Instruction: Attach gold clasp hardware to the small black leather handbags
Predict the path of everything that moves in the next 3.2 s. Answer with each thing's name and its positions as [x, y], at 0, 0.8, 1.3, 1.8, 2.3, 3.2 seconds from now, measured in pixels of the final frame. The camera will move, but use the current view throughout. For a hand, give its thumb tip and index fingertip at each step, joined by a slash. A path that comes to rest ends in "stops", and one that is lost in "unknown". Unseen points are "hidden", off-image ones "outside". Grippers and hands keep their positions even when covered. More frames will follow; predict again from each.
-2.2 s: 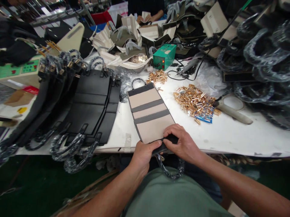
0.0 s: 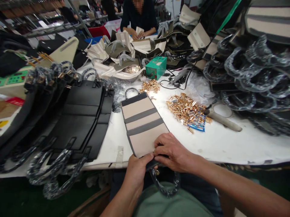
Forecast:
black handbag panel with beige lining: [142, 127] [146, 126] [145, 129] [130, 124] hidden hidden
left hand: [156, 152]/[154, 148] [154, 152]/[151, 143] [149, 150]/[153, 151] [113, 146]/[139, 146] [105, 183]/[69, 184] unknown
right hand: [156, 159]/[155, 158] [158, 167]/[159, 158] [166, 164]/[159, 147] [168, 145]/[160, 136] unknown

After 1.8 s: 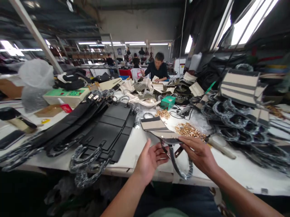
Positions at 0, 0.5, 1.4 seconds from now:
black handbag panel with beige lining: [159, 130] [170, 112] [187, 140]
left hand: [150, 140]/[164, 145] [152, 153]/[148, 140] [149, 160]/[153, 143]
right hand: [183, 145]/[178, 139] [215, 110]/[204, 113] [215, 129]/[198, 123]

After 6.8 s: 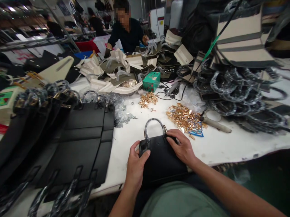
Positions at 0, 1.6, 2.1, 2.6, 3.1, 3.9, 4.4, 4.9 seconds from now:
black handbag panel with beige lining: [162, 159] hidden hidden [160, 161] [162, 163] [163, 162] [166, 163] [166, 167]
gold twist clasp: hidden hidden hidden [150, 148] [149, 145] [151, 144] [166, 145] [171, 149]

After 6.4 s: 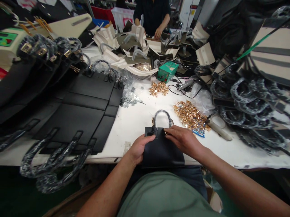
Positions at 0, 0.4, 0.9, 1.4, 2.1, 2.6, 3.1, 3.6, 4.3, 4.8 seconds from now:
left hand: [156, 137]/[159, 135] [156, 137]/[158, 135] [156, 137]/[159, 135] [157, 138]/[158, 136] [157, 138]/[160, 136] [156, 139]/[159, 136] [156, 138]/[159, 136] [155, 138]/[158, 136] [158, 137]/[157, 133] [160, 136]/[152, 127]
right hand: [168, 136]/[163, 132] [169, 137]/[163, 134] [168, 137]/[163, 136] [167, 138]/[163, 136] [164, 137]/[163, 136] [164, 139]/[162, 137] [164, 139]/[161, 138] [164, 137]/[163, 137] [165, 137]/[165, 138] [179, 126]/[178, 121]

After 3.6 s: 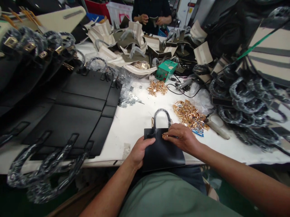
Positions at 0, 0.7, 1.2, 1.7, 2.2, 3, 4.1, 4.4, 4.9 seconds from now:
black handbag panel with beige lining: [163, 150] [168, 154] [168, 151] [169, 152] [166, 153] [160, 155] [157, 157] stops
small gold stud fitting: hidden hidden hidden hidden [178, 136] [160, 138] [150, 142] stops
left hand: [156, 139]/[159, 136] [160, 138]/[157, 133] [161, 136]/[153, 127] [160, 136]/[153, 133] [159, 136]/[152, 140] [148, 138]/[148, 134] [143, 140]/[145, 134] stops
right hand: [165, 138]/[164, 137] [166, 137]/[166, 139] [180, 126]/[179, 121] [198, 111]/[197, 112] [183, 138]/[176, 131] [162, 142]/[161, 141] [151, 144]/[152, 147] [151, 143]/[150, 137] [150, 143]/[148, 141]

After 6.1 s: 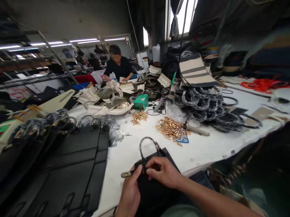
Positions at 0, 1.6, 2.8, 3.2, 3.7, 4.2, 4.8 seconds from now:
black handbag panel with beige lining: [156, 184] [158, 176] [155, 182] [152, 192] [151, 194] [149, 194] [145, 196]
gold twist clasp: hidden [154, 161] hidden hidden [142, 185] stops
small gold stud fitting: [146, 169] [143, 169] hidden [134, 198] [134, 203] stops
small gold stud fitting: hidden [166, 150] [160, 166] [158, 165] [161, 169] [154, 167] [151, 168]
left hand: [141, 167]/[141, 163] [140, 161]/[141, 158] [154, 175]/[154, 159] [156, 170]/[157, 155] [154, 166]/[151, 165] [154, 162]/[149, 167] [151, 164]/[148, 169]
right hand: [146, 173]/[146, 171] [164, 154]/[163, 146] [161, 168]/[157, 163] [160, 167]/[155, 167] [163, 171]/[160, 169] [157, 171]/[154, 170] [153, 171]/[151, 170]

